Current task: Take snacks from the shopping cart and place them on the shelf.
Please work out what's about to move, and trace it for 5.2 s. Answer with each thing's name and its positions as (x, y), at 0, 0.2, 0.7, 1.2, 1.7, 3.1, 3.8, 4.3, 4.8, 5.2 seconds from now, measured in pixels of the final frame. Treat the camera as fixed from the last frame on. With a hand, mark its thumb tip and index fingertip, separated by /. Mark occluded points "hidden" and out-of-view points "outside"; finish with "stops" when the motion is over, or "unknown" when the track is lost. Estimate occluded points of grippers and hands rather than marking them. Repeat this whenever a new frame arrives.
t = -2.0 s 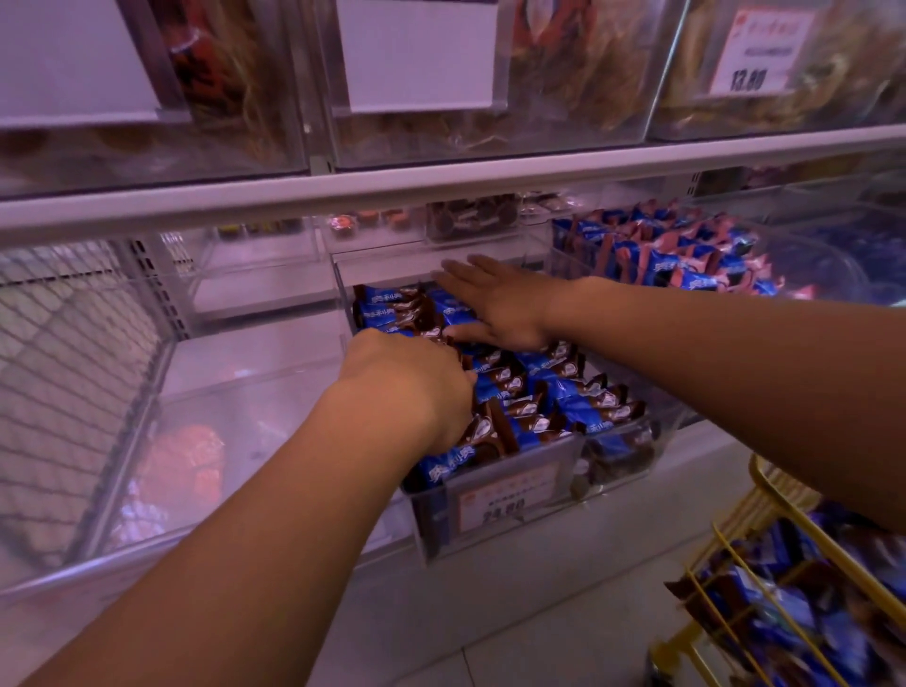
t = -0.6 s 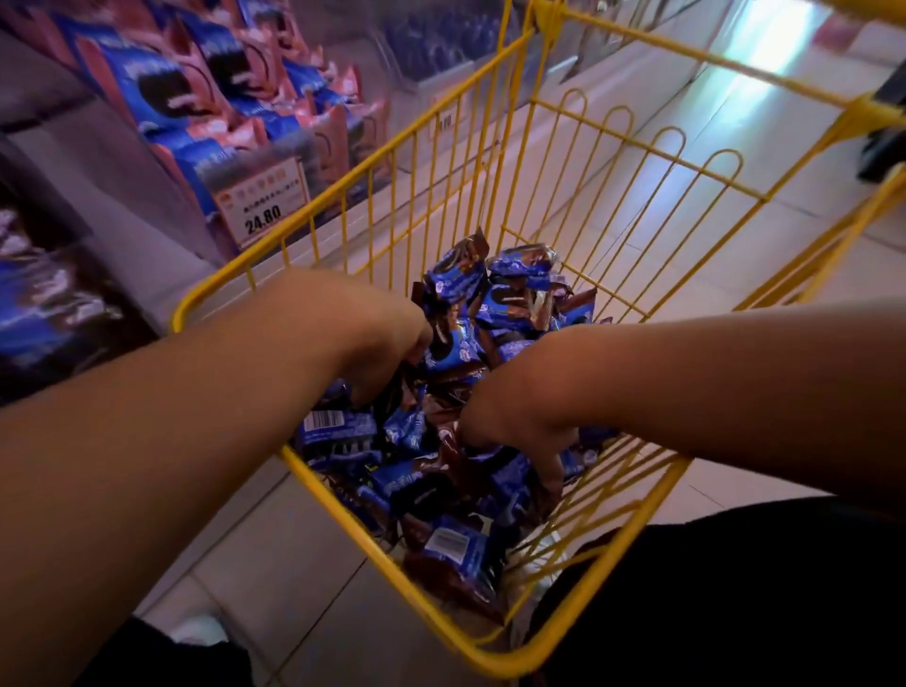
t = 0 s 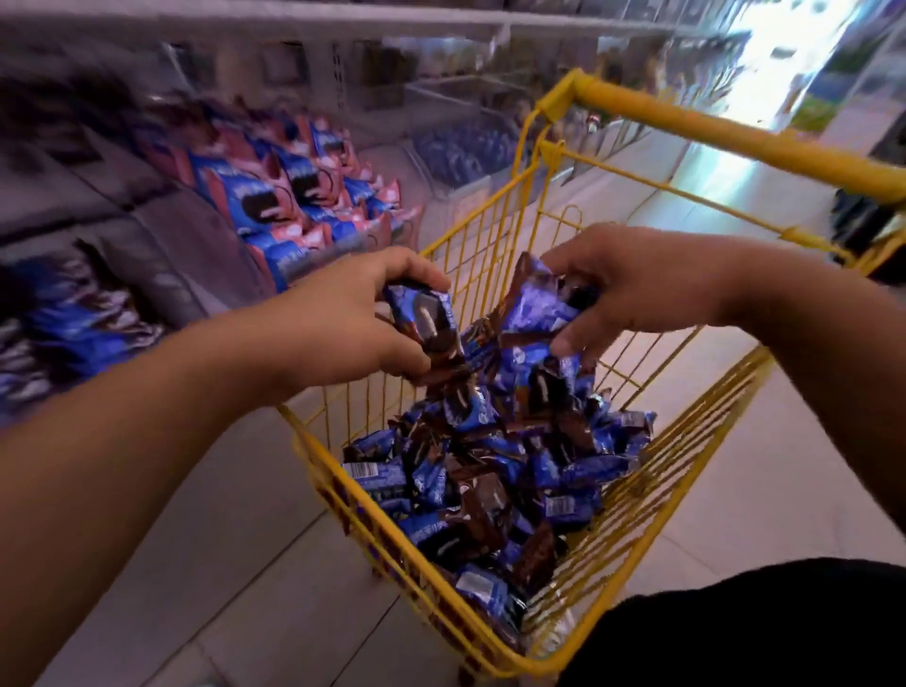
bunch of blue and brown snack packs: (488, 329) (456, 249) (355, 277) (327, 263) (331, 213) outside outside hidden hidden hidden
left hand: (421, 373)/(455, 287) (387, 351)/(394, 247) (310, 257)/(367, 295) (287, 243)/(300, 189) (317, 226)/(295, 162) outside outside outside (430, 427)/(416, 384) (440, 473)/(434, 428)
right hand: (559, 357)/(532, 326) (521, 243)/(482, 213) (369, 281)/(360, 226) (387, 262)/(322, 166) (348, 219)/(361, 144) outside outside outside (535, 430)/(489, 372) (494, 391)/(455, 312)

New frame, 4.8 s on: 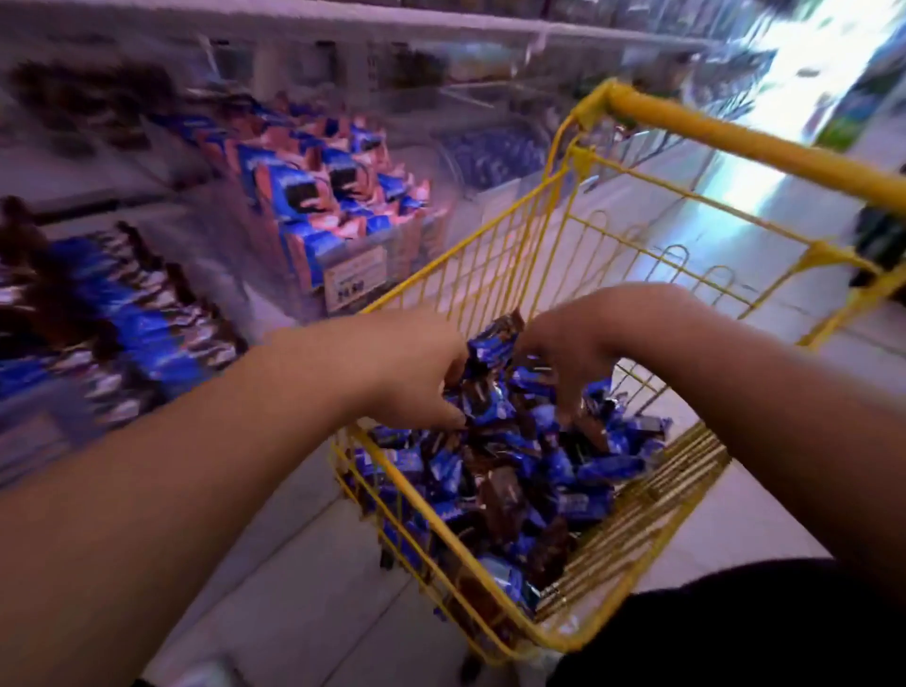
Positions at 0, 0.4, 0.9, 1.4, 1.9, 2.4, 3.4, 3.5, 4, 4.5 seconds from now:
bunch of blue and brown snack packs: hidden hidden hidden (516, 337) (366, 284) (265, 305) (320, 340) (325, 372) (15, 258) (54, 319)
left hand: (467, 419)/(453, 379) (469, 468)/(462, 426) (458, 436)/(457, 414) (502, 323)/(477, 343) (320, 249)/(342, 258) (271, 322)/(291, 324) (331, 368)/(356, 363) (330, 399)/(355, 394) outside (12, 324)/(22, 303)
right hand: (564, 431)/(519, 373) (523, 392)/(487, 315) (509, 422)/(487, 379) (546, 383)/(545, 366) (414, 309)/(393, 288) (283, 341)/(282, 206) (351, 417)/(283, 254) (346, 443)/(271, 280) (9, 324)/(0, 220) (48, 383)/(9, 236)

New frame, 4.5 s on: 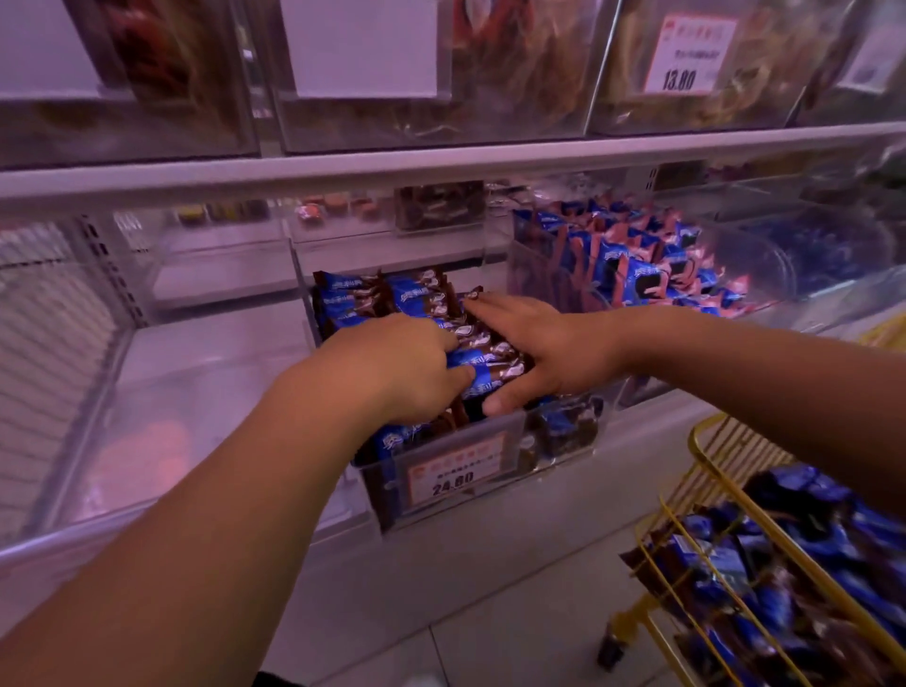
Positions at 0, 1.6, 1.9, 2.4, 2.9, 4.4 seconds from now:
bunch of blue and brown snack packs: hidden hidden (790, 530) (824, 499) (856, 390) (418, 287)
blue and brown snack pack: hidden hidden hidden outside outside (490, 380)
left hand: (477, 363)/(459, 345) (768, 589)/(752, 557) (847, 561)/(825, 521) (879, 521)/(862, 505) (818, 273)/(894, 375) (454, 271)/(426, 258)
right hand: (483, 409)/(460, 298) outside outside outside outside (522, 395)/(513, 354)

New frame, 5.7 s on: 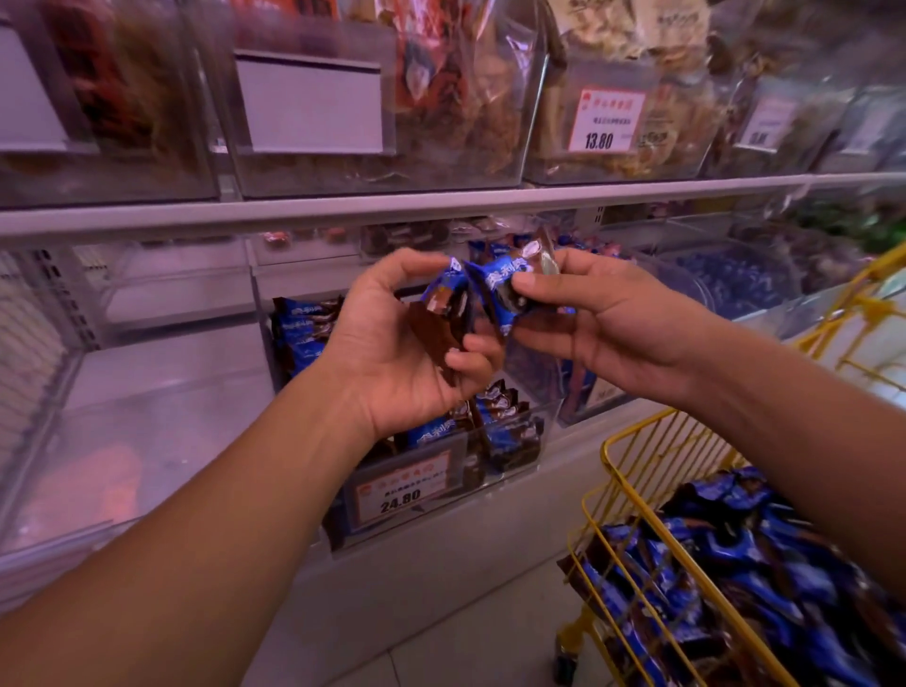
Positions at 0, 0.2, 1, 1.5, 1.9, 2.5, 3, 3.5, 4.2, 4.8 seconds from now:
bunch of blue and brown snack packs: (481, 295) (488, 291) (503, 309) (460, 290) (421, 305) stops
left hand: (457, 261)/(496, 287) (452, 288)/(490, 281) (474, 306)/(466, 279) (452, 340)/(407, 307) (441, 362)/(393, 327) (442, 365)/(393, 331) (595, 351)/(549, 365) (783, 622)/(750, 559) (799, 628)/(769, 621) (767, 401)/(802, 409)
right hand: (519, 288)/(505, 270) (531, 277)/(518, 262) (512, 336)/(518, 266) (455, 320)/(454, 273) (416, 321)/(407, 287) (433, 293)/(415, 281) (615, 341)/(617, 336) (874, 671)/(833, 595) (837, 593)/(799, 541) (878, 426)/(823, 402)

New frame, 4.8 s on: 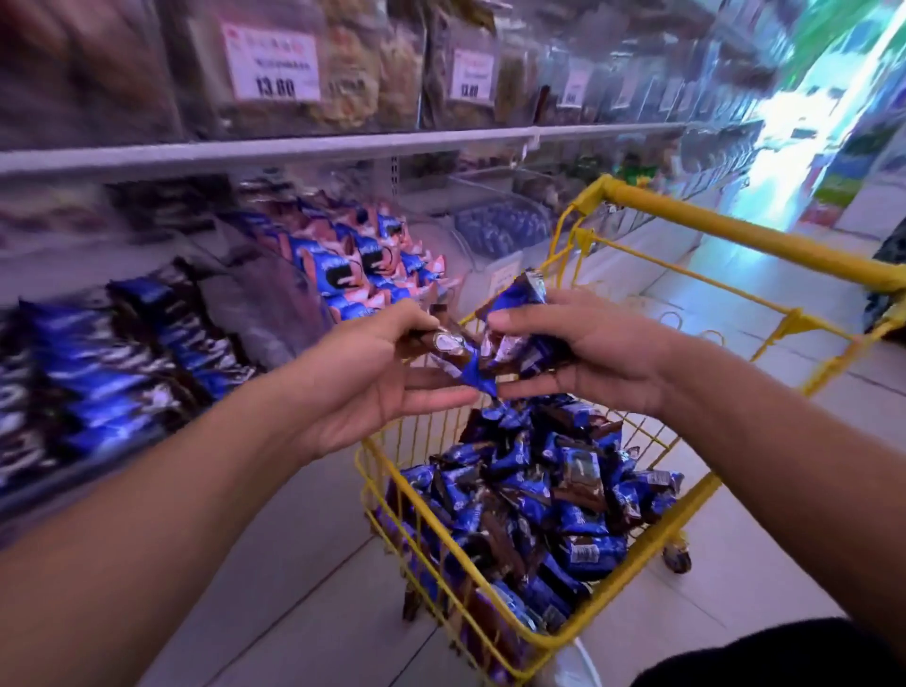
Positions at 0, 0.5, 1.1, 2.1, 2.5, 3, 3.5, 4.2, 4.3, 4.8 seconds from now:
bunch of blue and brown snack packs: (493, 340) (345, 300) (356, 322) (332, 365) (337, 310) (331, 399) (324, 354) (241, 374) (205, 379) (76, 329)
left hand: (440, 329)/(467, 330) (345, 299)/(365, 304) (402, 338)/(399, 329) (358, 331)/(396, 374) (322, 294)/(373, 301) (353, 349)/(381, 401) (334, 375)/(374, 359) (295, 387)/(322, 375) (270, 423)/(299, 389) (119, 391)/(126, 298)
right hand: (494, 333)/(476, 320) (394, 277)/(376, 269) (395, 280)/(373, 274) (391, 297)/(388, 288) (389, 329)/(393, 254) (398, 421)/(361, 345) (404, 371)/(381, 302) (339, 401)/(310, 326) (297, 406)/(268, 325) (143, 384)/(62, 325)

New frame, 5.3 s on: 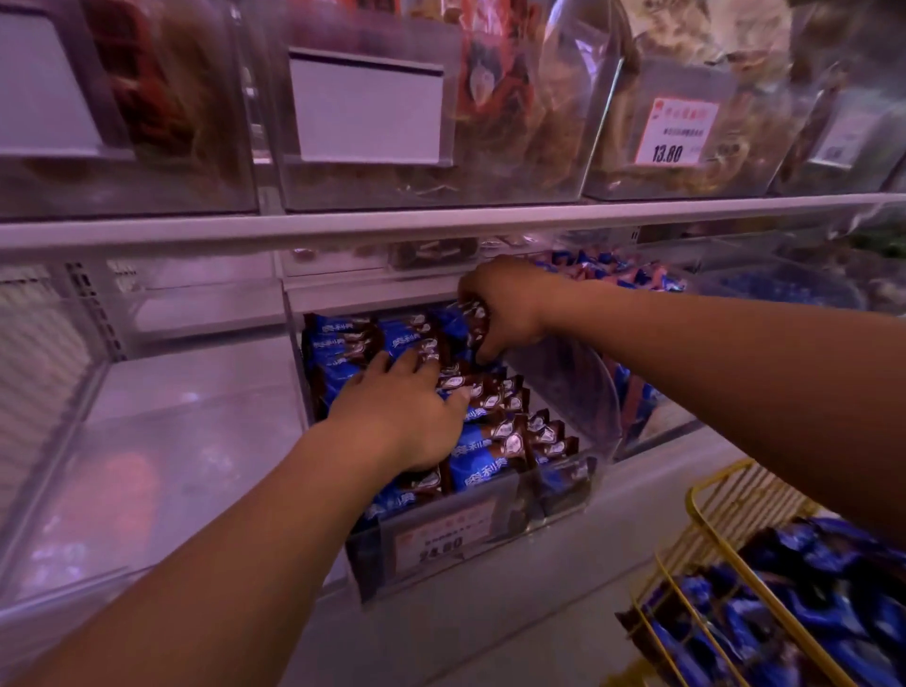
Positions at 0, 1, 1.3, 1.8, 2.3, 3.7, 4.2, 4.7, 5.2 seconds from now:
bunch of blue and brown snack packs: (464, 326) (476, 345) (474, 344) (472, 349) (551, 362) stops
blue and brown snack pack: hidden hidden hidden hidden hidden (829, 575) (901, 490) (781, 439) (682, 365)
bunch of blue and brown snack packs: hidden hidden hidden hidden hidden (892, 581) outside outside (830, 459)
left hand: (469, 385)/(432, 350) (468, 392)/(431, 351) (468, 391)/(429, 353) (466, 392)/(429, 354) (824, 533)/(779, 503) (836, 581)/(817, 570) (874, 484)/(878, 492) (789, 455)/(833, 398) (708, 342)/(709, 375)
right hand: (477, 361)/(464, 301) (482, 345)/(483, 322) (498, 357)/(504, 332) (488, 365)/(449, 329) (782, 514)/(827, 529) (905, 626)/(886, 575) outside (853, 395)/(817, 446) (833, 474)/(763, 424)

